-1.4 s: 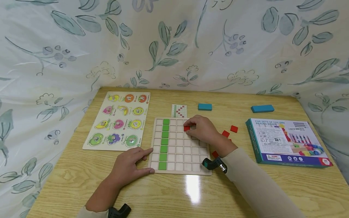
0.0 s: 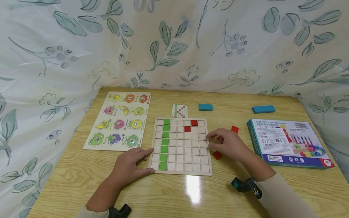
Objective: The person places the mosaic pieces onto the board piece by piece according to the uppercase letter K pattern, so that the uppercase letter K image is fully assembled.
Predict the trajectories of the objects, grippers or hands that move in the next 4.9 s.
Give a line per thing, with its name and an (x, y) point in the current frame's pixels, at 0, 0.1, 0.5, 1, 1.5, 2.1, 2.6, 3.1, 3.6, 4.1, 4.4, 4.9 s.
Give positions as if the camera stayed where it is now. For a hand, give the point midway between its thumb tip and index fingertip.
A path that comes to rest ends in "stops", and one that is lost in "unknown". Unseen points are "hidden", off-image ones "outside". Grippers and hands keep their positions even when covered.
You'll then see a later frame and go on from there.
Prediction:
red square mosaic tile: (217, 156) (217, 156) (217, 156) (218, 157) (217, 157) (214, 152) (207, 146) (197, 140) (186, 138) (182, 136) stops
right hand: (209, 143) (210, 145) (214, 153) (219, 158) (218, 160) (216, 153) (208, 148) (198, 142) (187, 140) (182, 137) stops

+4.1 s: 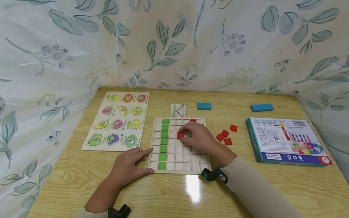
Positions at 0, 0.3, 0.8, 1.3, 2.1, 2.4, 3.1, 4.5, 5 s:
right hand: (181, 136) (180, 135) (180, 136) (180, 135) (191, 137) (198, 138) (216, 142) (228, 144) (228, 145)

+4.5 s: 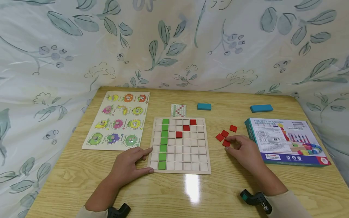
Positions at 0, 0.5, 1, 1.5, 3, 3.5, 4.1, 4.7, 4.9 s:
red square mosaic tile: (226, 143) (225, 144) (218, 144) (203, 143) (173, 141) stops
right hand: (228, 144) (227, 145) (219, 145) (204, 144) (173, 143) (172, 143) (174, 141) (191, 140) (199, 140)

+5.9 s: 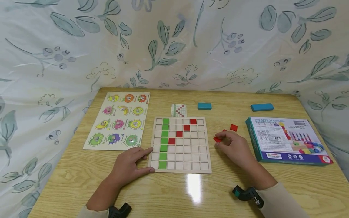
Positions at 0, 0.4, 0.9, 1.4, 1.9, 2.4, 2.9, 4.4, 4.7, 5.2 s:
red square mosaic tile: (218, 139) (218, 139) (218, 140) (216, 140) (209, 140) (196, 144) (183, 148) (179, 148) stops
right hand: (218, 140) (220, 139) (219, 141) (217, 140) (209, 141) (195, 145) (183, 150) (181, 149) (187, 145) (204, 140)

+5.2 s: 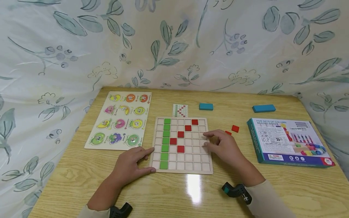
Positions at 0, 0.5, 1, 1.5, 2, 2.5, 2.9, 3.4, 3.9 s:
red square mosaic tile: (228, 133) (228, 133) (228, 135) (228, 135) (227, 135) (224, 137) (217, 140) (205, 147) (196, 152)
right hand: (205, 140) (224, 135) (228, 134) (229, 136) (229, 136) (225, 137) (218, 140) (205, 149) (195, 154)

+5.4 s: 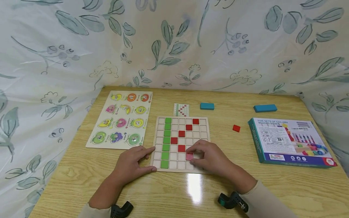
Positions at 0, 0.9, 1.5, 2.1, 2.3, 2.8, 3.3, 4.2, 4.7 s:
red square mosaic tile: (236, 128) (236, 128) (237, 128) (233, 130) (232, 131) (223, 135) (207, 151) (199, 166) (199, 166)
right hand: (190, 158) (220, 137) (235, 128) (235, 130) (234, 131) (224, 135) (207, 152) (199, 168) (199, 167)

